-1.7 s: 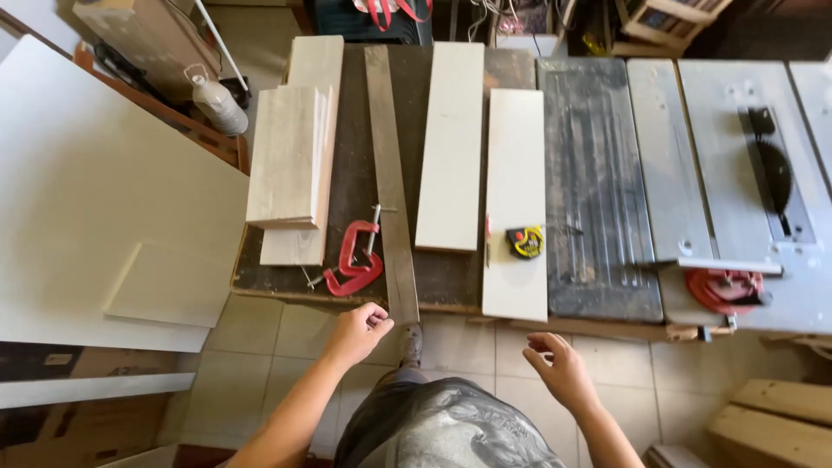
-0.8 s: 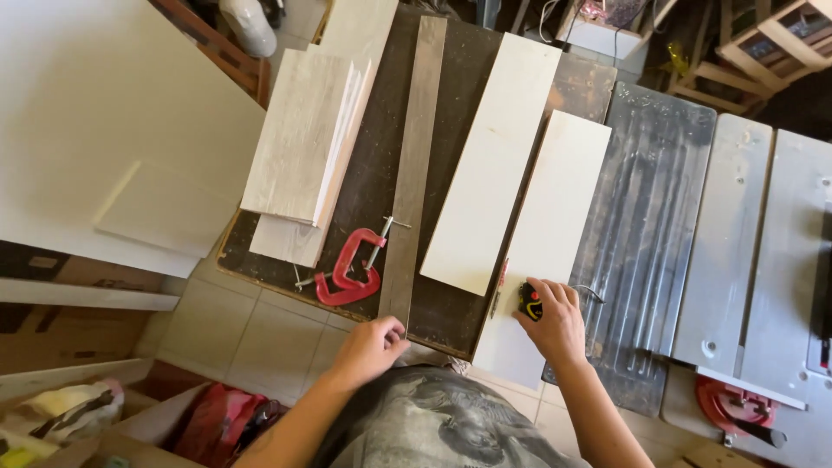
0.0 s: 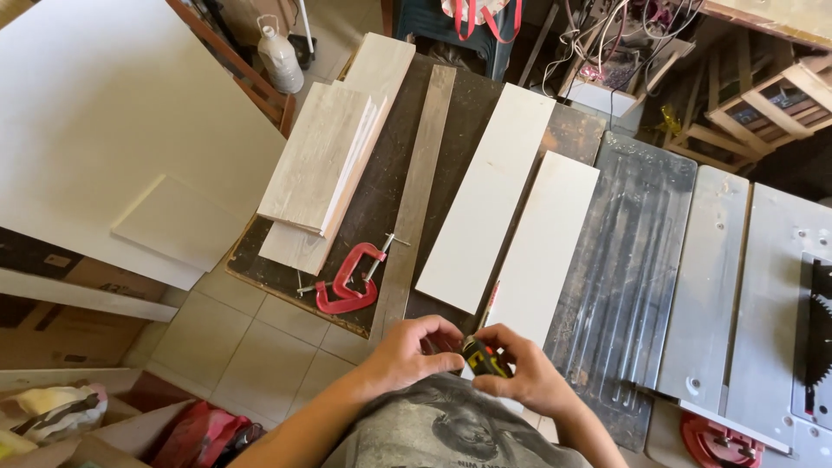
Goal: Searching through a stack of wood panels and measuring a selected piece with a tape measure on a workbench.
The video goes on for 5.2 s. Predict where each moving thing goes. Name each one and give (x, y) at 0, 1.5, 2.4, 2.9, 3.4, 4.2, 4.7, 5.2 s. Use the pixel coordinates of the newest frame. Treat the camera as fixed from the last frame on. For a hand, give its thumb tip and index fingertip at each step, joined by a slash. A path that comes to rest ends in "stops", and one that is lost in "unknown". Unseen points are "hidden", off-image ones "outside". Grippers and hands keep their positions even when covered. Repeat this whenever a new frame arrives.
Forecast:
black and yellow tape measure: (484, 359) (452, 373) (508, 349) (512, 342) (513, 343) (513, 347) (516, 351) (498, 365)
left hand: (463, 366)/(461, 343) (433, 369)/(421, 367) (319, 282)/(322, 284) (292, 251)/(297, 267) (292, 244)/(298, 265) (295, 242)/(299, 263) (299, 250)/(305, 270) (467, 362)/(459, 355)
right hand: (473, 381)/(472, 346) (453, 401)/(448, 356) (501, 370)/(509, 349) (509, 362)/(515, 344) (506, 359)/(514, 343) (507, 362)/(513, 347) (509, 365)/(516, 350) (474, 390)/(480, 351)

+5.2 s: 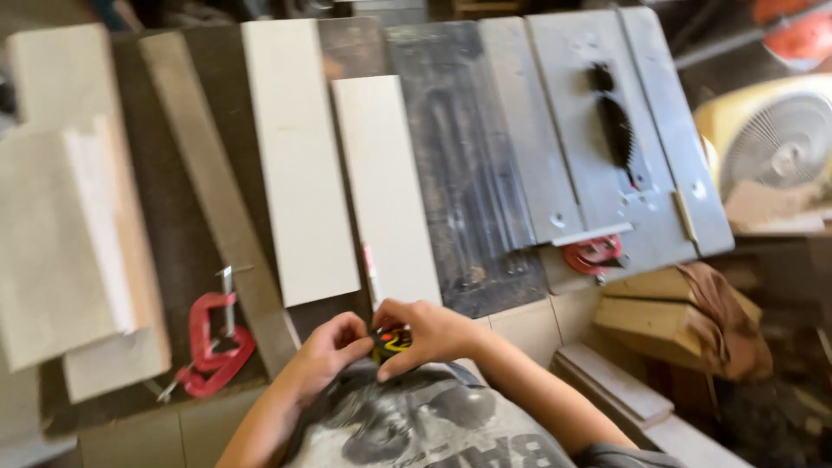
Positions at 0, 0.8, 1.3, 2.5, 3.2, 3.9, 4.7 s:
black and yellow tape measure: (391, 342) (424, 358) (371, 396) (605, 440) (775, 426) outside outside
left hand: (373, 343)/(363, 342) (415, 351)/(414, 342) (365, 384)/(367, 368) (588, 430)/(598, 399) (777, 437)/(765, 426) outside outside
right hand: (384, 378)/(376, 330) (412, 393)/(419, 344) (381, 407)/(384, 381) (640, 448)/(638, 446) (776, 440)/(778, 431) outside outside

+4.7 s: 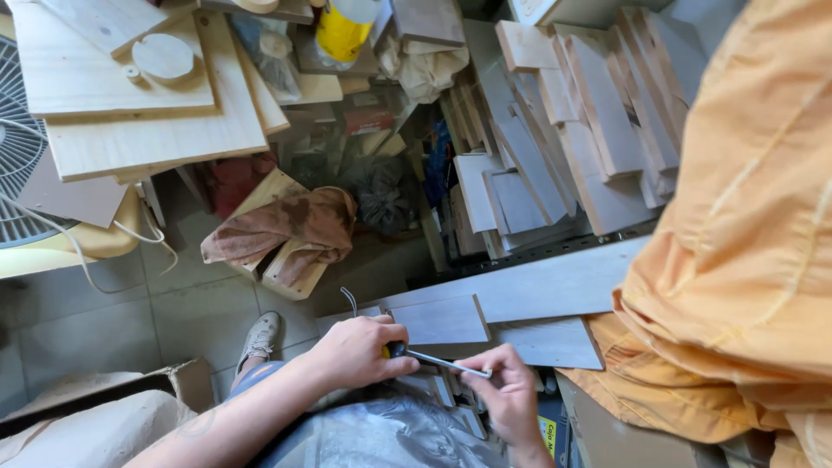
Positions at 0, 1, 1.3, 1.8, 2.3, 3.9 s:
black and yellow tape measure: (391, 348) (258, 328) (264, 340) (244, 325) (219, 388) (325, 299)
left hand: (417, 364)/(400, 350) (300, 315)/(295, 326) (307, 324)/(295, 336) (273, 297)/(278, 307) (246, 353)/(245, 358) (356, 285)/(350, 294)
right hand: (464, 372)/(479, 375) (506, 331)/(528, 324) (523, 348)/(542, 341) (566, 395)/(568, 392) (574, 434)/(575, 431) (461, 291)/(457, 284)

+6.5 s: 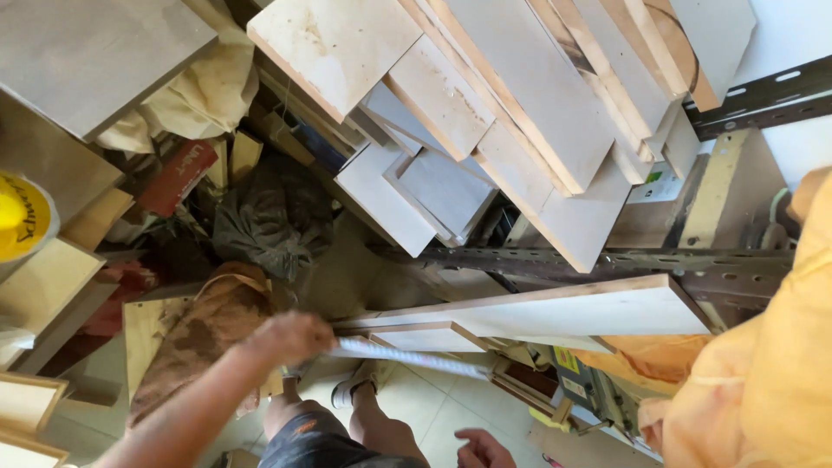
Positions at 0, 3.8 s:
right hand: (459, 450)/(452, 437) (467, 380)/(477, 340)

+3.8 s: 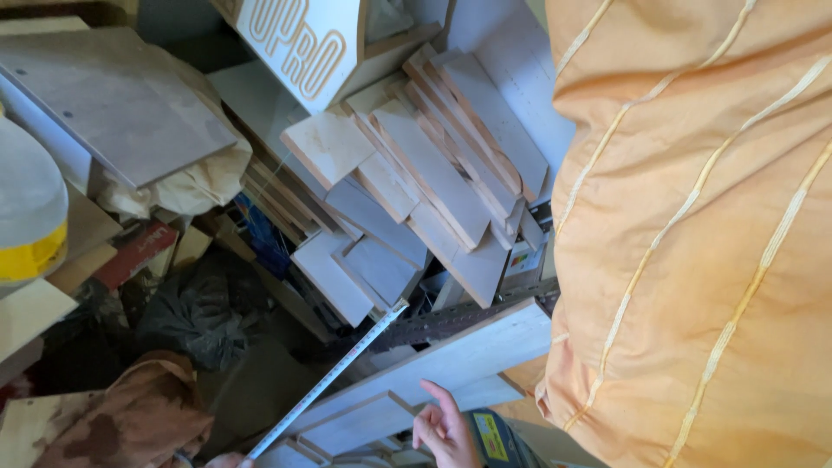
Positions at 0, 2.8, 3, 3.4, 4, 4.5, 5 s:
black and yellow tape measure: hidden hidden (242, 420) (254, 363) (222, 417) (306, 316) (315, 182)
right hand: (417, 415)/(421, 386) (447, 268)/(464, 265) (446, 276)/(469, 257) (459, 255)/(479, 248) (471, 255)/(488, 244) (476, 259)/(490, 252) (461, 279)/(466, 270)

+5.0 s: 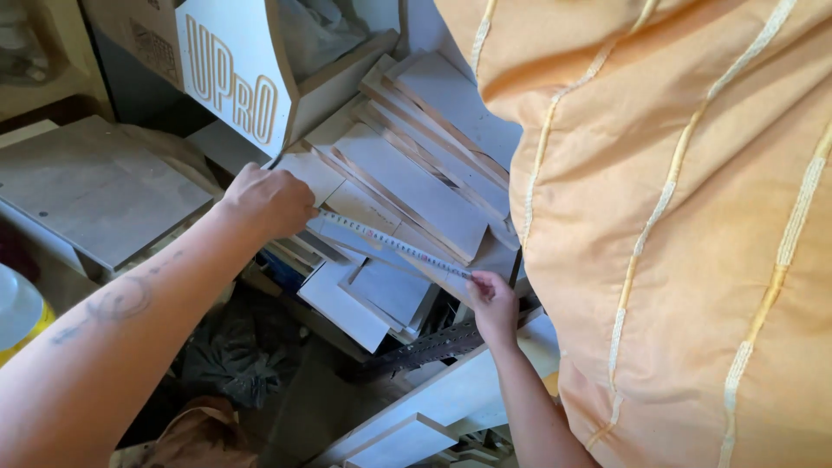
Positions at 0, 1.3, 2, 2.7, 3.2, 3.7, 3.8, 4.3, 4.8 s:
black and yellow tape measure: (289, 214) (253, 164) outside (133, 203) (178, 248) (192, 227) (190, 228) (80, 305) (240, 429)
left hand: (303, 211)/(305, 219) (290, 164)/(244, 172) outside (113, 203)/(129, 226) (147, 256)/(168, 275) (168, 237)/(189, 253) (167, 235)/(188, 253) (116, 289)/(85, 311) (274, 431)/(258, 429)
right hand: (466, 286)/(472, 275) (463, 271)/(463, 271) (460, 270)/(462, 271) (459, 269)/(460, 270) (457, 267)/(458, 267) (458, 266)/(460, 266) (459, 266)/(460, 267) (468, 278)/(469, 269) (363, 399)/(364, 399)

